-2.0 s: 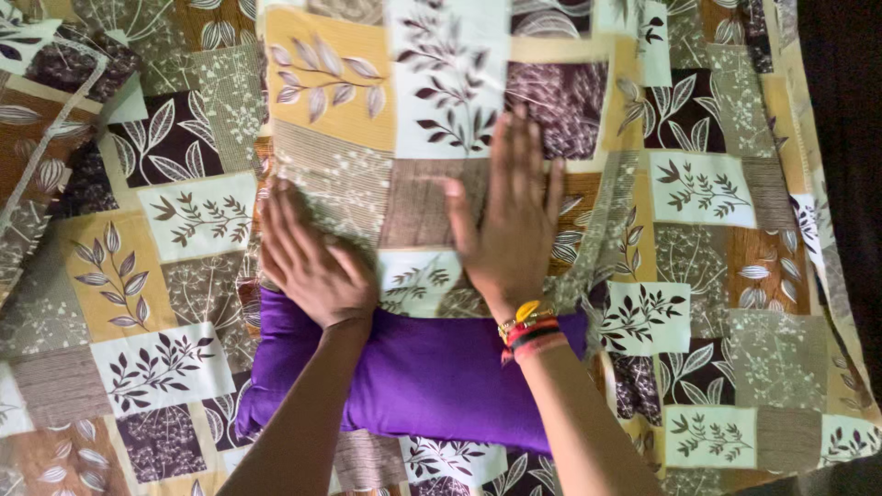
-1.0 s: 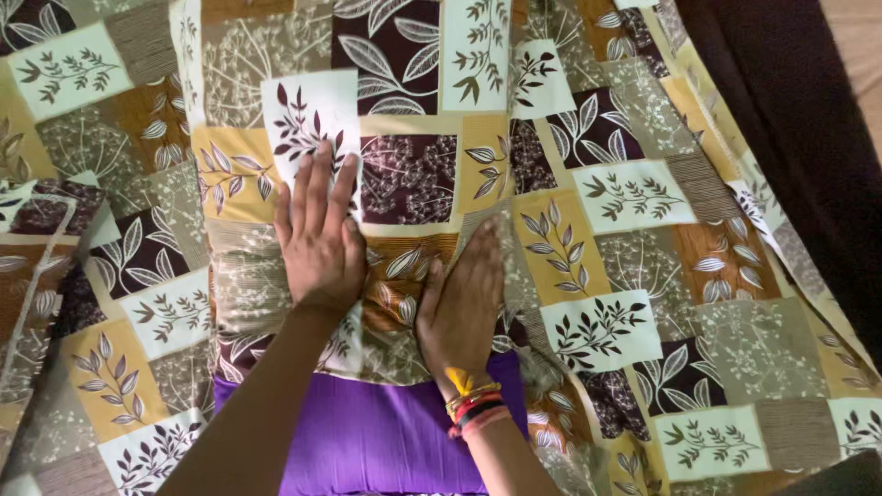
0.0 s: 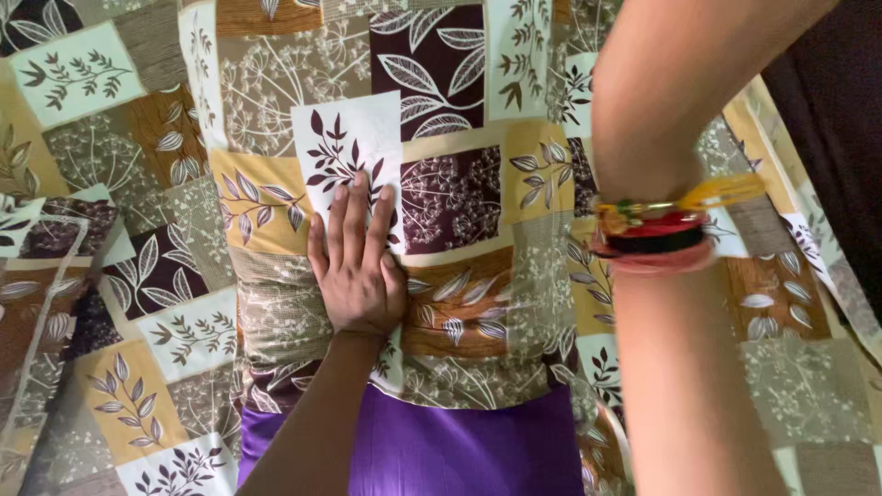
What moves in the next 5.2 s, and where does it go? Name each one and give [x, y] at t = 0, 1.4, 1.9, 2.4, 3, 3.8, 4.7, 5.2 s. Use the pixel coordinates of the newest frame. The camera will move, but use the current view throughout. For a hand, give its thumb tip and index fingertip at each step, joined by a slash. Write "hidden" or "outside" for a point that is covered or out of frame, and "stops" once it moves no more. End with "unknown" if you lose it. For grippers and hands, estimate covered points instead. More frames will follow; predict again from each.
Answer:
left hand: [385, 250]/[384, 187] [374, 244]/[365, 186] [373, 245]/[365, 187] [292, 123]/[273, 79] [290, 84]/[246, 24] [287, 88]/[250, 25] [277, 204]/[254, 148] [279, 196]/[254, 138]
right hand: [504, 20]/outside [321, 55]/[339, 12] [403, 69]/[443, 5] [418, 109]/[442, 48] [336, 91]/[384, 24] [418, 47]/outside [438, 120]/[472, 65] [443, 154]/[494, 101]

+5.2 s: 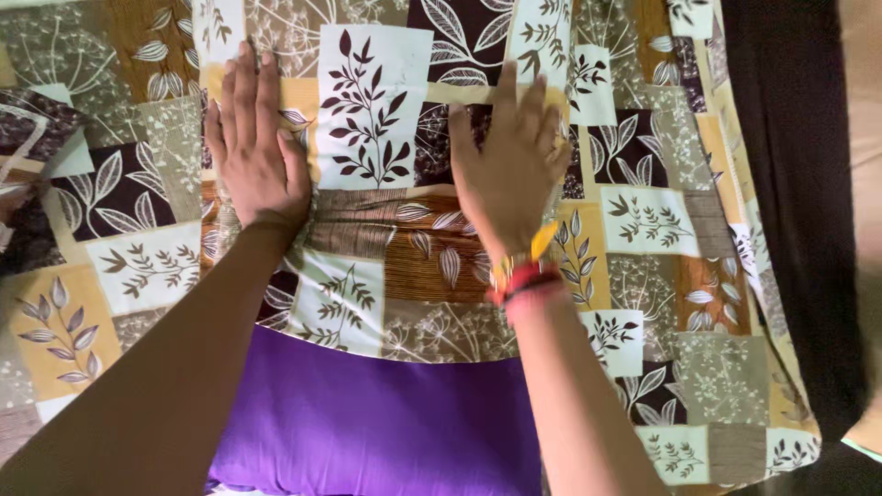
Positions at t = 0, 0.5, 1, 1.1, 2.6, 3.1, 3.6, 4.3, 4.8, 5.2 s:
leaf-patterned patchwork pillowcase: [386, 145] [386, 145] [386, 145] [386, 145] [386, 145] [386, 145] [386, 145] [386, 145] [386, 145] [364, 158]
left hand: [287, 123]/[268, 58] [293, 134]/[260, 68] [320, 182]/[271, 139] [313, 178]/[260, 142] [304, 158]/[266, 101] [309, 158]/[272, 96] [304, 175]/[260, 117] [303, 307]/[250, 263] [289, 319]/[255, 261] [202, 224]/[180, 216]
right hand: [464, 111]/[520, 69] [476, 192]/[510, 146] [234, 227]/[228, 153] [197, 240]/[174, 176] [347, 90]/[333, 13] outside unknown

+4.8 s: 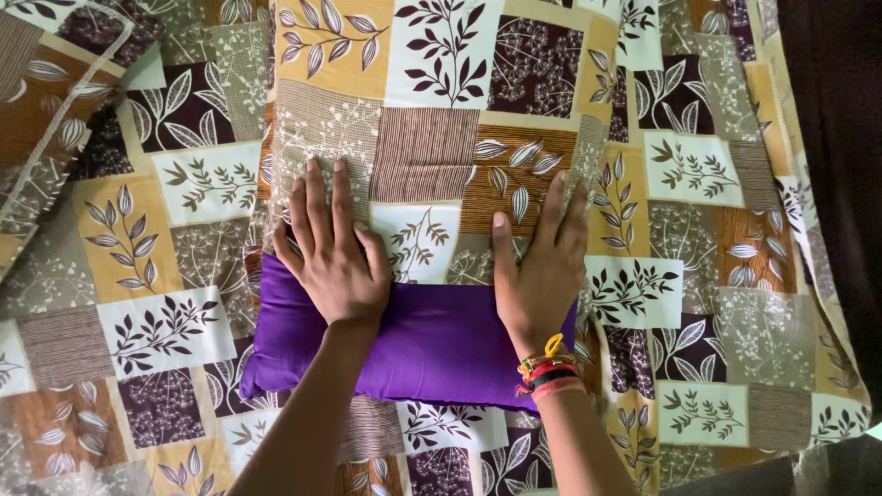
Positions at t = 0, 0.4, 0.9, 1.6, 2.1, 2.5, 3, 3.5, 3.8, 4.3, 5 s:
purple pillow: [420, 342] [420, 342] [408, 327] [420, 326] [417, 327] [408, 329] [418, 337] [413, 340] [407, 342] [403, 348] [421, 351]
leaf-patterned patchwork pillowcase: [438, 103] [417, 105] [418, 107] [408, 110] [423, 106] [412, 105] [418, 118] [424, 125] [426, 128] [424, 124] [440, 108]
left hand: [361, 224]/[335, 164] [286, 129]/[263, 125] [264, 115]/[273, 130] [240, 136]/[260, 174] [262, 90]/[257, 101] [266, 61]/[262, 84] [249, 75]/[243, 90] [260, 101]/[262, 144] [258, 138]/[257, 180] [221, 140]/[242, 188] [261, 89]/[259, 105]
right hand: [506, 216]/[567, 178] [547, 193]/[595, 180] [549, 194]/[596, 180] [605, 184]/[603, 206] [618, 143]/[624, 154] [609, 111]/[595, 158] [604, 95]/[617, 112] [612, 128]/[603, 151] [605, 182]/[596, 228] [617, 184]/[598, 218] [597, 105]/[635, 114]

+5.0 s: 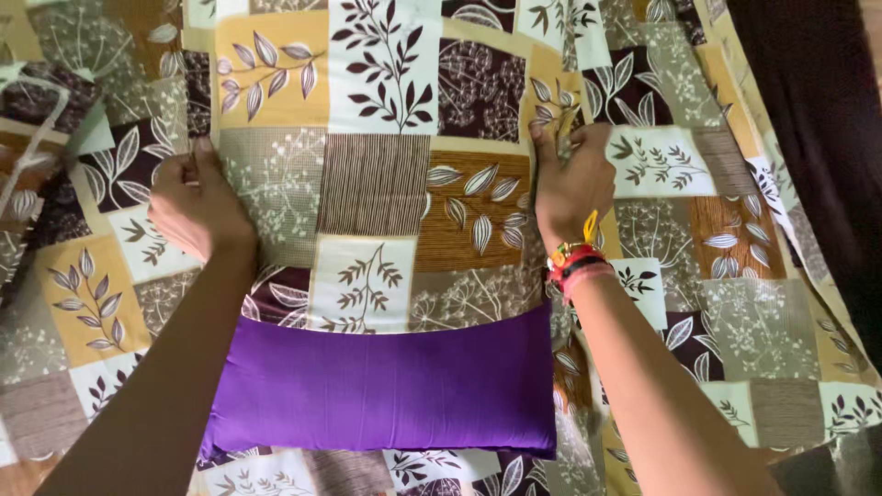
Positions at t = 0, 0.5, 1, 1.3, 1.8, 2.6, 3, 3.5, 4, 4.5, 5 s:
purple pillow: [386, 390] [388, 363] stops
leaf-patterned patchwork pillowcase: [389, 138] [398, 100] stops
left hand: [198, 140]/[200, 155] [320, 41]/outside [330, 47]/outside [327, 44]/outside [335, 52]/outside [340, 53]/outside [333, 52]/outside [335, 38]/outside [339, 53]/outside [330, 50]/outside [328, 38]/outside
right hand: [540, 124]/[580, 129] outside outside outside [455, 15]/outside unknown

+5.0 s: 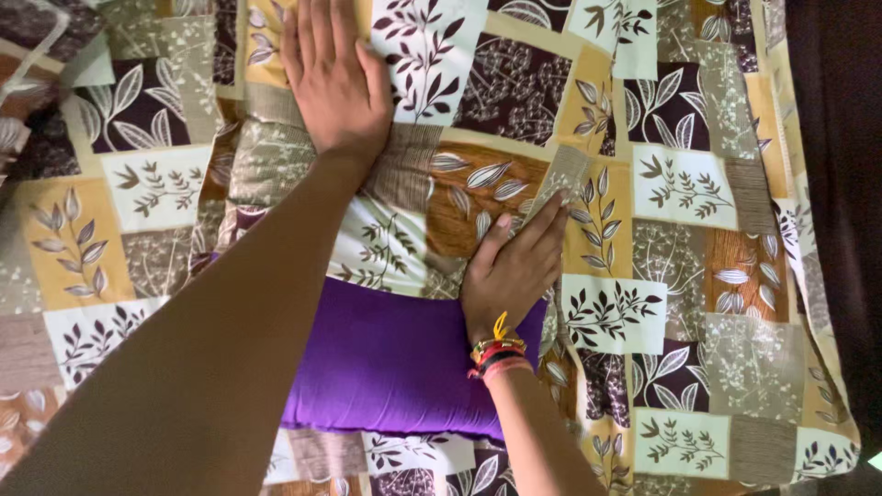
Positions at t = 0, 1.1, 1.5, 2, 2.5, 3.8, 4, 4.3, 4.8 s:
purple pillow: [383, 358] [363, 334] [363, 343] [421, 307] [402, 267] [407, 336] [397, 325] [404, 320] [392, 338]
leaf-patterned patchwork pillowcase: [420, 110] [398, 117] [410, 100] [431, 100] [433, 91] [416, 107] [414, 103] [407, 106] [402, 138]
left hand: [366, 39]/outside [234, 238]/[234, 251] [226, 258]/[249, 272] [303, 262]/[289, 245] [241, 228]/[264, 252] [247, 207]/[224, 204] [239, 208]/[230, 212] [252, 256]/[243, 260] [287, 277]/[266, 199]
right hand: [507, 218]/[562, 195] [528, 308]/[516, 302] [522, 327]/[510, 322] [554, 289]/[541, 285] [587, 300]/[567, 295] [324, 304]/[308, 259] [291, 303]/[287, 253] [301, 304]/[305, 270] [457, 261]/[467, 249]

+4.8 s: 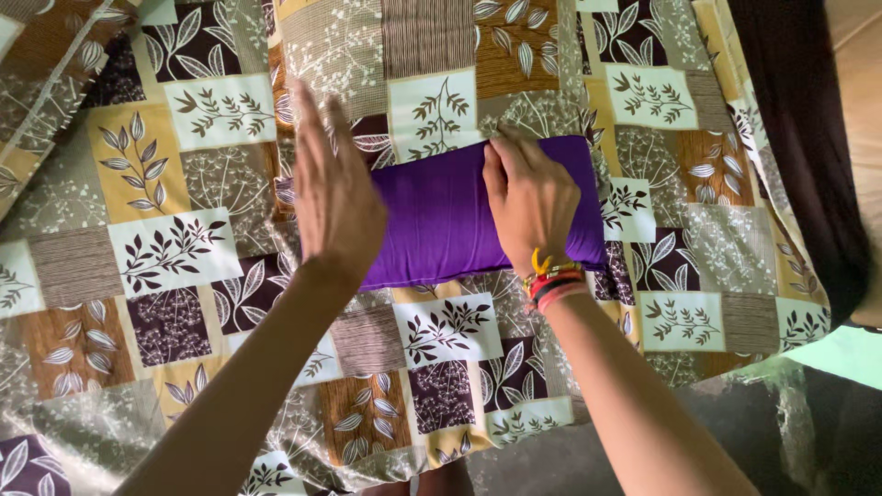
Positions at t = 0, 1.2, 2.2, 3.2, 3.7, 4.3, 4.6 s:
purple pillow: [441, 216] [460, 227] [442, 196] [416, 214] [414, 207] [410, 211] [432, 201]
leaf-patterned patchwork pillowcase: [427, 72] [439, 72] [434, 54] [425, 74] [438, 80] [429, 72] [429, 74]
left hand: [336, 183]/[323, 102] [464, 183]/[467, 115] [556, 132]/[557, 136] [348, 180]/[318, 148] [307, 154]/[297, 132] [282, 153]/[285, 141] [285, 176]/[289, 163]
right hand: [491, 151]/[500, 138] [587, 183]/[588, 175] [592, 179]/[589, 190] [456, 152]/[462, 147] [435, 160]/[422, 141] [364, 136]/[359, 125] [357, 144]/[349, 130]

